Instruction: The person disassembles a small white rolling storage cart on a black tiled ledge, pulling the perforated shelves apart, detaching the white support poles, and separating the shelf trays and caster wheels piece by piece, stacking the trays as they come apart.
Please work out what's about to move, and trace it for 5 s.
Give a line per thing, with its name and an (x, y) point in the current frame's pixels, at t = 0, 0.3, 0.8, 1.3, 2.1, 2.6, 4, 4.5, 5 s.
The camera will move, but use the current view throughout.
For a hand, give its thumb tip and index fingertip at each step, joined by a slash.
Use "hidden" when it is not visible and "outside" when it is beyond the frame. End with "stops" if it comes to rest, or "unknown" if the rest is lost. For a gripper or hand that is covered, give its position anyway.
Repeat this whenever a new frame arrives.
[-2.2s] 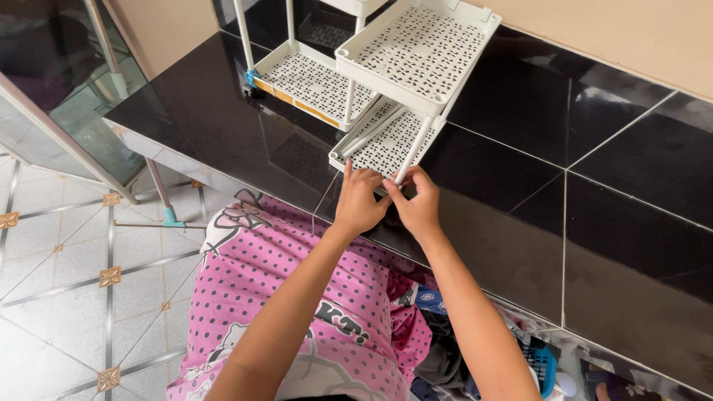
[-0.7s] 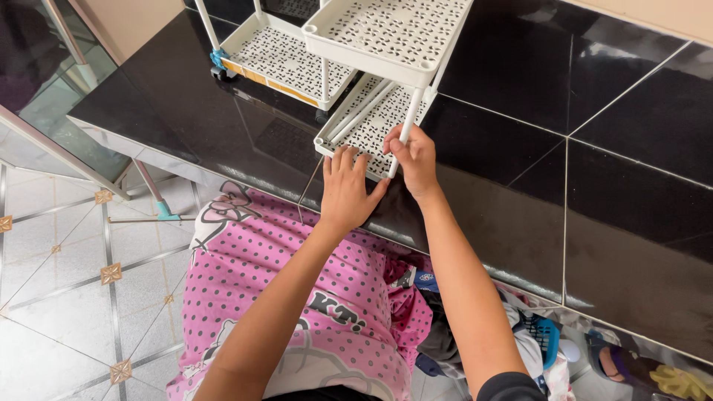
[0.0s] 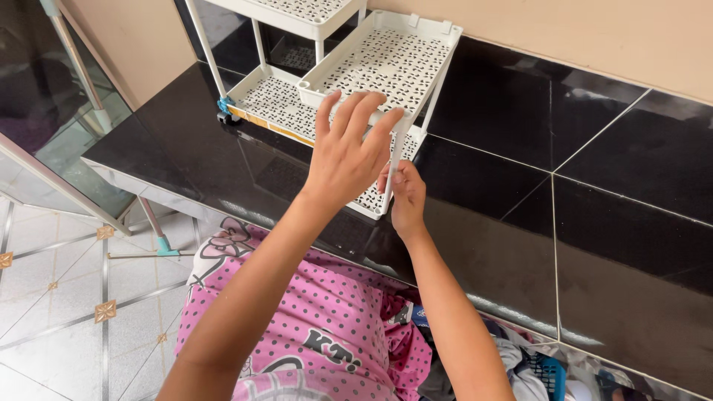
white perforated tray with clip tabs: (382, 65) (384, 66) (384, 68) (383, 73) (380, 95) (380, 95) (416, 93) (396, 110) (364, 131)
white perforated tray: (384, 173) (384, 173) (384, 173) (384, 173) (371, 179) (366, 178) (392, 156) (368, 136) (361, 142)
white support pole: (392, 173) (401, 165) (393, 176) (400, 173) (360, 165) (371, 162) (371, 162) hidden hidden
white support pole: (436, 95) (436, 95) (436, 95) (436, 95) (436, 95) (436, 95) (472, 137) (442, 124) (429, 124)
left hand: (380, 138)/(394, 110) (382, 118)/(404, 103) (374, 125)/(398, 111) (374, 135)/(396, 100) (373, 199)/(362, 168) (358, 198)/(354, 178) (344, 159)/(332, 131) (306, 140)/(297, 123) (298, 141)/(290, 119)
right hand: (396, 174)/(383, 173) (394, 172)/(385, 191) (398, 175)/(389, 201) (407, 161)/(387, 167) (399, 161)/(391, 154) (388, 172)/(390, 172) (387, 182)/(374, 174) (349, 159)/(342, 151) (325, 157)/(322, 139)

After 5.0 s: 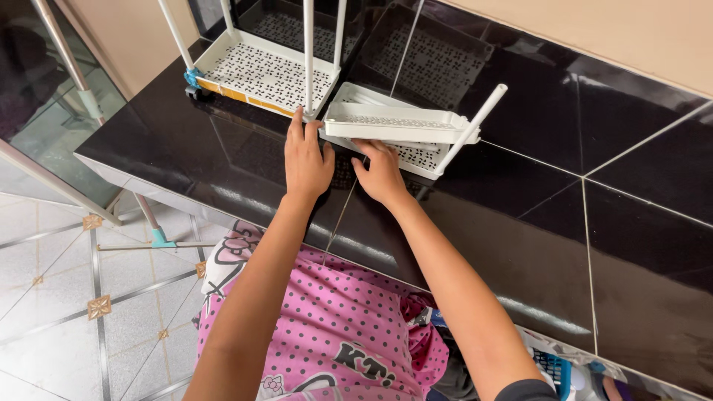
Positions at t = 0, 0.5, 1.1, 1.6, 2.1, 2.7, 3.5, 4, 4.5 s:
white perforated tray with clip tabs: (399, 126) (399, 126) (399, 126) (399, 126) (399, 126) (399, 126) (402, 103) (383, 67) (398, 87)
white support pole: (471, 128) (468, 130) (459, 133) (459, 132) (461, 130) (456, 137) (409, 150) (417, 142) hidden
left hand: (327, 143)/(320, 119) (344, 148)/(329, 127) (393, 164)/(397, 143) (422, 190)/(426, 171) (422, 191)/(427, 166) (422, 191)/(426, 162) (366, 100)/(369, 104) (356, 85)/(358, 81) (357, 92)/(376, 95)
right hand: (353, 159)/(350, 139) (425, 171)/(434, 183) (434, 181)/(446, 186) (432, 175)/(442, 166) (430, 170)/(442, 172) (428, 168)/(440, 167) (447, 166)/(448, 154) (451, 166)/(445, 151) (429, 138)/(445, 120)

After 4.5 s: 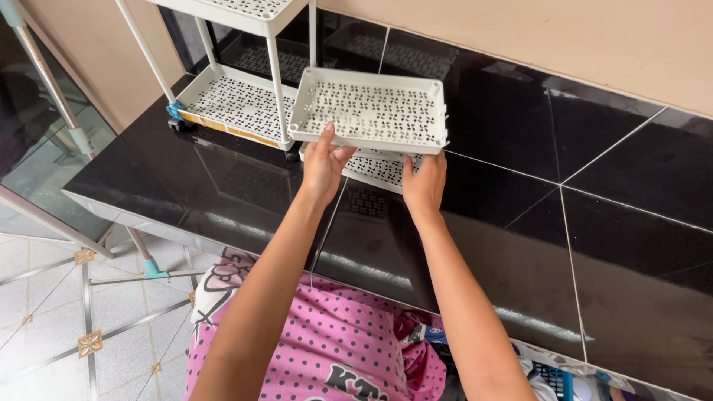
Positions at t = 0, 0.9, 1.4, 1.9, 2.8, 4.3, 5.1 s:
white perforated tray with clip tabs: (370, 110) (381, 117) (380, 125) (388, 119) (375, 137) (401, 153) (401, 153)
left hand: (329, 118)/(349, 119) (378, 175)/(362, 150) (378, 176)/(359, 152) (373, 175)/(358, 150) (351, 170)/(334, 148) (275, 146)/(258, 126) (306, 157)/(301, 148)
right hand: (406, 156)/(419, 139) (448, 149)/(442, 133) (444, 150)/(440, 136) (454, 150)/(448, 136) (418, 156)/(440, 146) (313, 180)/(312, 160) (324, 157)/(326, 141)

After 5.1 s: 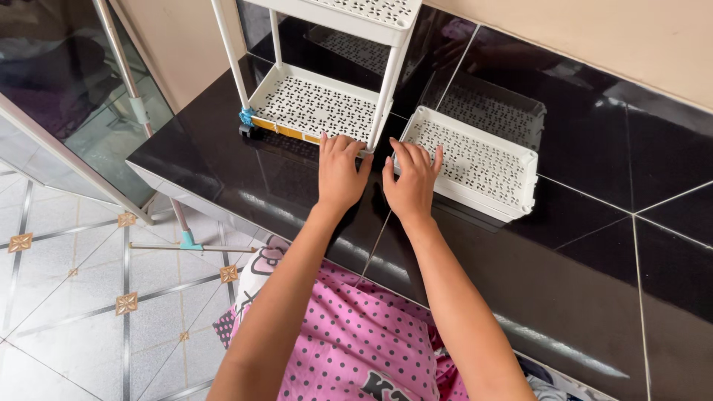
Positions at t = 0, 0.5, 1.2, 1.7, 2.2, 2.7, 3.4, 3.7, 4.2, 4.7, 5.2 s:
white support pole: (383, 98) (383, 98) (379, 103) (384, 111) (387, 109) (386, 103) (391, 107) (393, 105) (394, 109) (392, 119) (384, 133)
left hand: (368, 156)/(364, 146) (367, 163)/(362, 149) (367, 166)/(354, 149) (367, 171)/(357, 157) (368, 170)/(356, 156) (369, 167)/(347, 138) (366, 168)/(361, 149) (367, 129)/(360, 101) (416, 58)/(414, 17) (414, 59)/(412, 29) (414, 57)/(413, 26)
right hand: (388, 158)/(392, 141) (389, 153)/(388, 137) (362, 155)/(376, 146) (363, 153)/(375, 153) (366, 150)/(374, 149) (367, 113)/(369, 144) (375, 141)/(374, 134) (384, 126)/(372, 126) (390, 122)/(372, 135) (392, 124)/(374, 140) (396, 126)/(385, 155)

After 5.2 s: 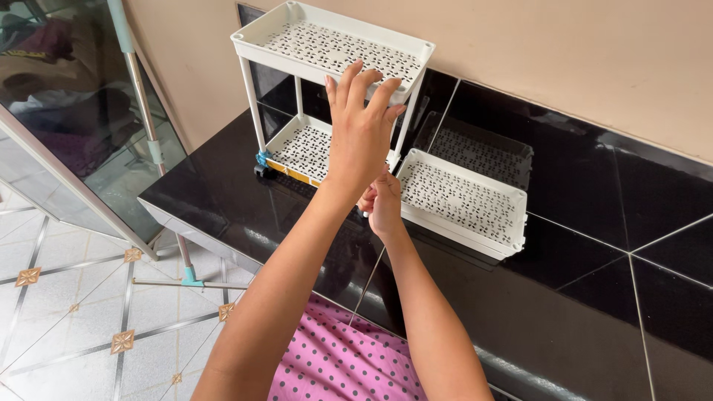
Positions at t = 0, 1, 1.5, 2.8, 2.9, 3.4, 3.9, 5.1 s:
white perforated tray with clip tabs: (460, 202) (460, 202) (460, 202) (456, 197) (446, 194) (431, 189) (438, 200) (438, 200)
white perforated tray: (452, 233) (452, 233) (452, 233) (444, 229) (437, 227) (424, 222) (436, 231) (436, 231)
white two-tier wheeled cart: (326, 102) (326, 102) (326, 102) (326, 102) (326, 102) (326, 102) (318, 117) (280, 121)
white support pole: (374, 173) (341, 157) (323, 175) (442, 183) (440, 185) (426, 186) (447, 179) (447, 179)
white support pole: (409, 114) (409, 114) (409, 114) (409, 114) (409, 114) (409, 114) (409, 114) (335, 128)
left hand: (399, 107)/(397, 81) (345, 189)/(337, 171) (338, 200)/(332, 166) (423, 225)/(422, 214) (414, 220)/(412, 209) (402, 214)/(400, 180) (358, 195)/(348, 170) (315, 189)/(305, 178)
right hand: (388, 167)/(378, 194) (349, 187)/(345, 174) (349, 197)/(351, 183) (464, 208)/(459, 193) (463, 208)/(457, 194) (452, 198)/(446, 189) (377, 201)/(379, 186) (357, 210)/(362, 193)

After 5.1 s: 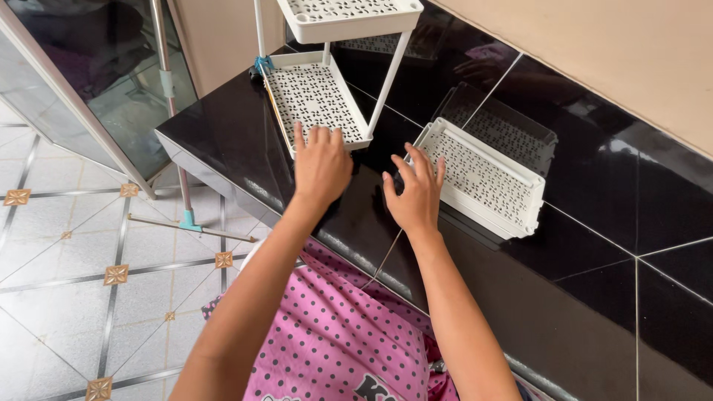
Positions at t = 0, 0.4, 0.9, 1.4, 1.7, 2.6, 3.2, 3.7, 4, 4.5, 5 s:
white perforated tray: (466, 207) (466, 207) (466, 207) (466, 207) (466, 207) (466, 207) (466, 207) (466, 207) (466, 207) (466, 207) (488, 224)
white two-tier wheeled cart: (325, 67) (332, 82) (331, 97) (335, 91) (335, 93) (332, 86) (333, 62) (335, 60) (336, 72) (337, 90) (337, 90)
white support pole: (389, 84) (393, 99) (395, 111) (397, 107) (397, 106) (393, 117) (395, 104) (392, 137) (431, 137) (443, 150) (456, 147)
left hand: (345, 148)/(336, 134) (368, 160)/(354, 158) (370, 170)/(360, 167) (367, 169)/(359, 164) (365, 170)/(360, 166) (370, 166)/(366, 149) (380, 56)/(370, 68) (383, 39)/(384, 49) (379, 67)/(377, 70) (404, 130)/(396, 111) (437, 197)/(444, 186)
right hand: (386, 176)/(393, 159) (385, 176)/(388, 160) (378, 166)/(380, 148) (367, 151)/(376, 151) (365, 153)/(374, 155) (374, 149)/(377, 140) (384, 116)/(382, 109) (397, 115)/(375, 126) (413, 147)/(415, 124) (434, 167)/(437, 146) (457, 178)/(462, 155)

